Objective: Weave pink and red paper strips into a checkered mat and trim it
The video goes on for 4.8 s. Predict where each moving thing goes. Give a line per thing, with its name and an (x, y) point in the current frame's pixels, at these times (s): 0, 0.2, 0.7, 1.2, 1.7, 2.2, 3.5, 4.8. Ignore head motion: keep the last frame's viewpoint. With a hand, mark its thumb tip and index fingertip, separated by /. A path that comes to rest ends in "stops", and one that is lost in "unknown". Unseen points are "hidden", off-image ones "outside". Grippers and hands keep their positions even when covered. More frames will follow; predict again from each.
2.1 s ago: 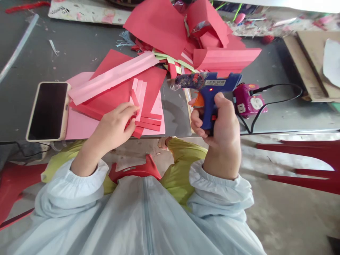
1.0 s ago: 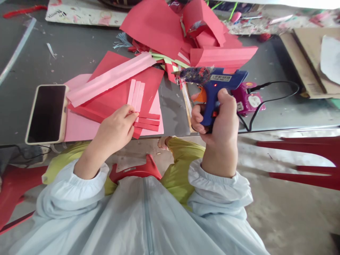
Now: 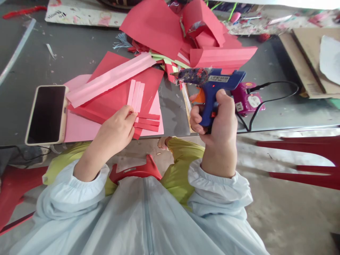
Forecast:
left hand: (130, 124)/(137, 118) (130, 124)/(137, 119) (130, 124)/(137, 119) (131, 125)/(137, 120) (132, 125)/(140, 117) (131, 125)/(139, 116) (129, 122)/(135, 119) (128, 118)/(123, 113)

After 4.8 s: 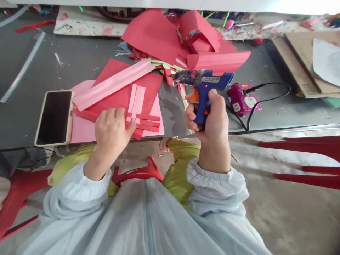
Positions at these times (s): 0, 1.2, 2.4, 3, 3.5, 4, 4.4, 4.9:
blue hot glue gun: (203, 85) (199, 80) (198, 81) (199, 80) (199, 80) (197, 81) stops
woven pink and red paper strip mat: (138, 115) (131, 114) (136, 117) stops
left hand: (130, 119)/(125, 115) (118, 110)/(115, 98) (130, 124)/(134, 121) (129, 124)/(132, 120) (128, 123)/(131, 120) (127, 119)/(132, 113) (133, 124)/(133, 122) (126, 119)/(129, 116)
right hand: (214, 82)/(188, 100) (210, 76)/(184, 97) (207, 78)/(182, 97) (211, 76)/(186, 100) (210, 77)/(184, 98) (210, 76)/(183, 99) (210, 76)/(183, 98) (206, 81)/(182, 100)

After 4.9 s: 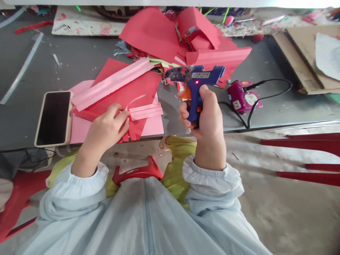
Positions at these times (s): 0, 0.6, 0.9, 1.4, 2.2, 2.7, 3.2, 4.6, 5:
blue hot glue gun: (195, 80) (157, 108) (153, 110) (153, 110) (154, 111) (153, 111) (153, 111) (207, 77) (207, 77)
right hand: (204, 79)/(181, 99) (161, 109)/(159, 124) (157, 113)/(157, 126) (155, 113)/(158, 128) (156, 114)/(156, 127) (155, 114)/(155, 128) (155, 114)/(156, 127) (220, 75)/(190, 94) (218, 77)/(188, 95)

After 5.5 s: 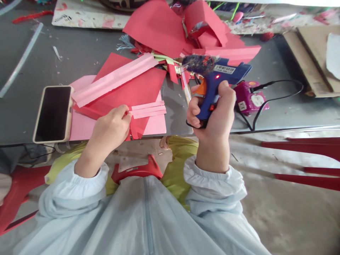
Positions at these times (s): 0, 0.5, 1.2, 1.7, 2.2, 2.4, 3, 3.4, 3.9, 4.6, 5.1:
blue hot glue gun: (215, 74) (214, 75) (213, 75) (221, 75) (224, 80) (198, 96) (202, 98) (198, 101) (200, 102) (207, 105) (207, 105)
woven pink and red paper strip mat: (135, 115) (135, 115) (135, 115) (132, 115) (132, 114) (131, 114) (131, 113) (132, 114) (122, 108) (120, 109) (123, 101)
left hand: (125, 120)/(130, 119) (126, 120)/(131, 119) (123, 119)/(130, 115) (110, 110)/(118, 105) (120, 116)/(121, 104) (119, 116)/(120, 105) (120, 117)/(121, 105) (117, 112)/(121, 101) (110, 104)/(96, 91) (107, 106)/(90, 87) (125, 114)/(112, 94)
right hand: (226, 74)/(194, 93) (224, 75)/(194, 93) (223, 75)/(194, 94) (230, 77)/(197, 87) (216, 98)/(210, 99) (197, 107)/(205, 98) (202, 107)/(213, 104) (200, 110)/(208, 109) (166, 104)/(166, 105) (124, 112)/(123, 97) (129, 99)/(129, 88)

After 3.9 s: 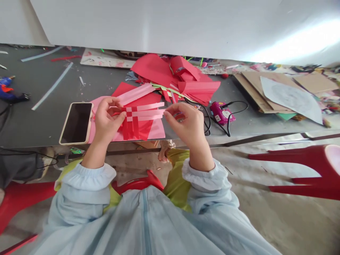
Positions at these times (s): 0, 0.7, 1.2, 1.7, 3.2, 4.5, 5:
woven pink and red paper strip mat: (135, 115) (135, 116) (136, 112) (137, 113) (133, 117) (127, 114) (123, 108)
left hand: (127, 113)/(119, 104) (127, 113)/(117, 101) (137, 120)/(127, 107) (139, 122)/(130, 108) (134, 115)/(129, 115) (128, 114)/(123, 113) (121, 109)/(115, 108)
right hand: (166, 113)/(166, 114) (138, 117)/(137, 108) (141, 110)/(140, 103) (140, 109)/(145, 112) (146, 103)/(147, 107) (144, 114)/(144, 117) (159, 100)/(161, 102)

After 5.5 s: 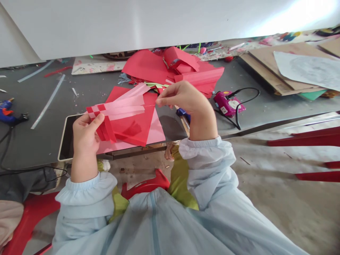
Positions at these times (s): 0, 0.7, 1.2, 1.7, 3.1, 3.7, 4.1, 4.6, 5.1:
woven pink and red paper strip mat: (109, 115) (109, 113) (100, 110) (107, 110) (107, 113) (116, 115) (112, 114) (111, 113) (100, 109)
left hand: (106, 115)/(100, 113) (106, 111)/(102, 111) (96, 108)/(94, 111) (104, 109)/(103, 113) (101, 110)/(97, 118) (110, 114)/(105, 118) (107, 112)/(104, 118) (106, 111)/(102, 117) (92, 106)/(91, 116)
right hand: (156, 104)/(158, 103) (127, 115)/(131, 115) (134, 120)/(139, 117) (122, 118)/(122, 116) (139, 98)/(143, 104) (135, 115)/(143, 114) (144, 114)/(143, 110) (145, 109)/(146, 104) (150, 106)/(152, 104)

